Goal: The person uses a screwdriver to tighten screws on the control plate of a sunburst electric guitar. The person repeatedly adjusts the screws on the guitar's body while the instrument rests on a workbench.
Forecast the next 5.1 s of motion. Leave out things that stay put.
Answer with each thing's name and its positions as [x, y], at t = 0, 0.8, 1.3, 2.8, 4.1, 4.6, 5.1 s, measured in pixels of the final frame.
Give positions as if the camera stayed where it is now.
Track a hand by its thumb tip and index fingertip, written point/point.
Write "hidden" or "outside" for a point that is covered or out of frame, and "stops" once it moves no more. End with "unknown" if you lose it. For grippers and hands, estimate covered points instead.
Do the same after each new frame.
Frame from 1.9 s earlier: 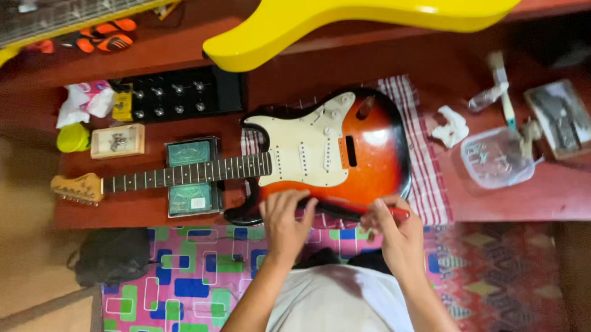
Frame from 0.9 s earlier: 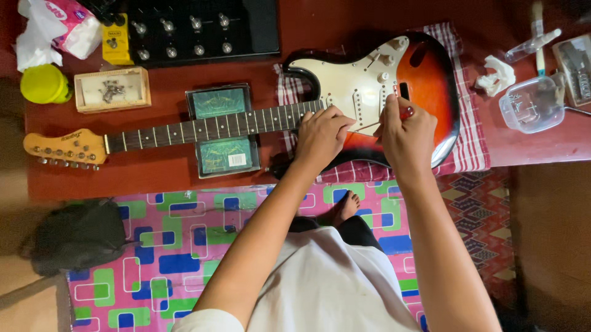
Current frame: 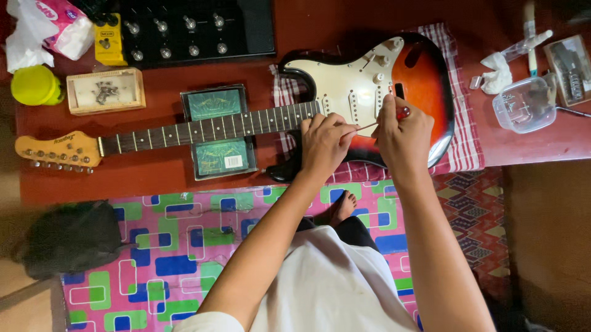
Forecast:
red-handled screwdriver: [389, 119] [390, 113] [391, 109] [383, 109] [383, 102] stops
left hand: [356, 133]/[356, 133] [351, 130]/[354, 130] [352, 130]/[352, 127] [394, 112]/[391, 104] [392, 108]/[390, 95] [396, 111]/[391, 98] [395, 110]/[399, 92]
right hand: [388, 98]/[376, 128] [385, 93]/[374, 125] [386, 92]/[375, 124] [380, 114]/[385, 111] [367, 113]/[385, 101] [371, 112]/[387, 99] [366, 108]/[389, 95]

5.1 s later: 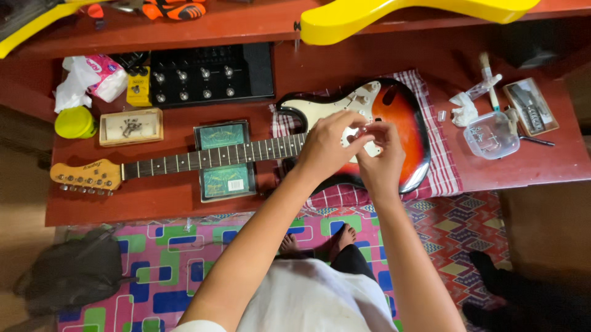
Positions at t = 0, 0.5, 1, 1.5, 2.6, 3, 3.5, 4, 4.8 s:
left hand: [370, 138]/[371, 123] [361, 129]/[367, 117] [371, 136]/[370, 126] [369, 131]/[371, 111] [364, 133]/[369, 117] [365, 134]/[369, 121] [366, 135]/[370, 125] [370, 136]/[365, 124] [365, 132]/[365, 119]
right hand: [348, 137]/[366, 127] [350, 139]/[363, 132] [346, 140]/[360, 129] [351, 138]/[368, 116] [358, 132]/[367, 122] [360, 136]/[367, 120] [359, 140]/[366, 127] [351, 138]/[360, 126] [357, 135]/[363, 121]

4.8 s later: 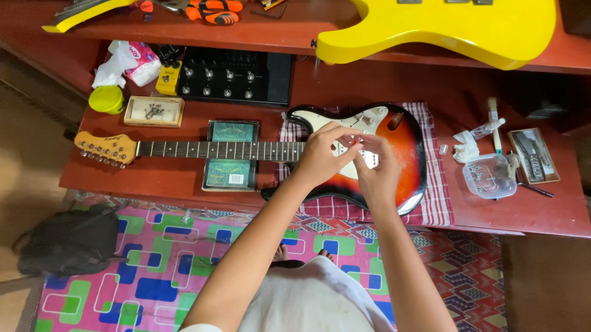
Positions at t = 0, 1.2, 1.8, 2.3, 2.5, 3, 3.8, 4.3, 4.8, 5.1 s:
red-handled screwdriver: [356, 143] [328, 146] [336, 176] [332, 168] [346, 173] [469, 186] [469, 178] [484, 166] [360, 159] [320, 157]
small pickguard screw: hidden [343, 170] [345, 175] [342, 169] [360, 173] [488, 190] [483, 182] hidden hidden hidden
left hand: [360, 146]/[362, 135] [339, 147]/[336, 151] [339, 178]/[338, 173] [339, 173]/[339, 165] [358, 172]/[357, 169] [484, 190]/[487, 186] [477, 180]/[472, 179] [499, 158]/[493, 171] [304, 175]/[306, 170] [291, 172]/[295, 171]
right hand: [353, 150]/[361, 137] [346, 173]/[346, 165] [345, 177]/[345, 172] [339, 171]/[342, 168] [359, 180]/[359, 174] [489, 194]/[489, 192] [486, 185]/[486, 184] [486, 200]/[475, 181] [355, 152]/[347, 163] [313, 147]/[310, 164]

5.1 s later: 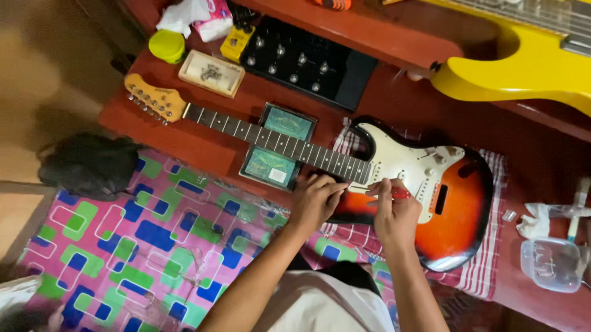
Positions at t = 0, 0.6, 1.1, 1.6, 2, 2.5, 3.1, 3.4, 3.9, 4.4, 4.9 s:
red-handled screwdriver: [388, 192] [379, 187] [380, 183] [376, 184] [379, 176] [386, 178] [378, 182] [370, 177] [382, 180] [378, 173] [381, 174]
left hand: [343, 190]/[347, 189] [348, 189]/[348, 193] [348, 188]/[345, 193] [348, 189]/[349, 191] [349, 187]/[351, 187] [385, 180]/[394, 175] [387, 185]/[390, 179] [381, 186]/[392, 164] [380, 186]/[394, 178] [380, 178]/[386, 171] [383, 181]/[386, 170]
right hand: [386, 179]/[372, 193] [382, 172]/[366, 187] [382, 167]/[364, 184] [375, 167]/[361, 186] [376, 161]/[363, 183] [369, 181]/[365, 187] [370, 184]/[388, 175] [364, 184]/[376, 177] [370, 181]/[384, 178] [370, 181]/[384, 173] [368, 179]/[383, 172]

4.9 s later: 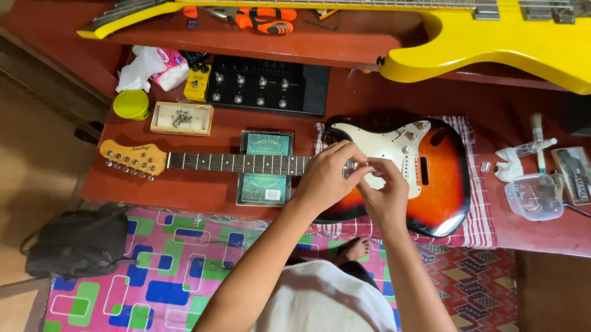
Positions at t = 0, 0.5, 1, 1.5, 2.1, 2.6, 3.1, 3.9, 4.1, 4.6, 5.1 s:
left hand: [366, 170]/[366, 160] [369, 174]/[372, 158] [367, 172]/[372, 167] [361, 174]/[363, 161] [363, 169]/[370, 163] [365, 168]/[371, 161] [362, 172]/[361, 160] [363, 167]/[372, 157] [365, 169]/[371, 149] [368, 170]/[375, 156] [365, 172]/[370, 160]
right hand: [353, 172]/[364, 162] [358, 170]/[371, 159] [361, 173]/[368, 164] [352, 175]/[360, 165] [356, 173]/[366, 164] [360, 172]/[368, 164] [350, 175]/[360, 159] [363, 174]/[376, 150] [357, 173]/[365, 160] [356, 172]/[361, 163] [352, 177]/[358, 169]

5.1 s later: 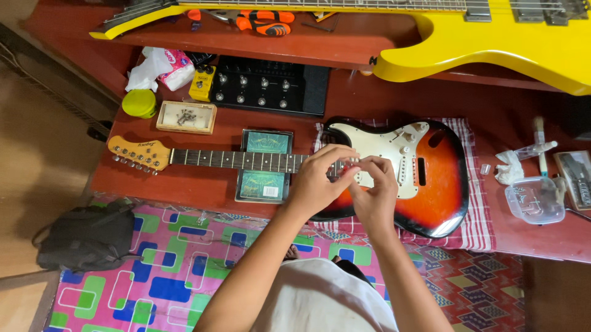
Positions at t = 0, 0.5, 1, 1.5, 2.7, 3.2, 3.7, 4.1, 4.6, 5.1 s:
right hand: [345, 174]/[351, 167] [350, 170]/[353, 157] [348, 170]/[361, 152] [346, 169]/[359, 157] [353, 173]/[362, 157] [348, 177]/[352, 164] [351, 173]/[356, 161] [346, 173]/[352, 157] [351, 173]/[360, 160] [349, 172]/[354, 162]

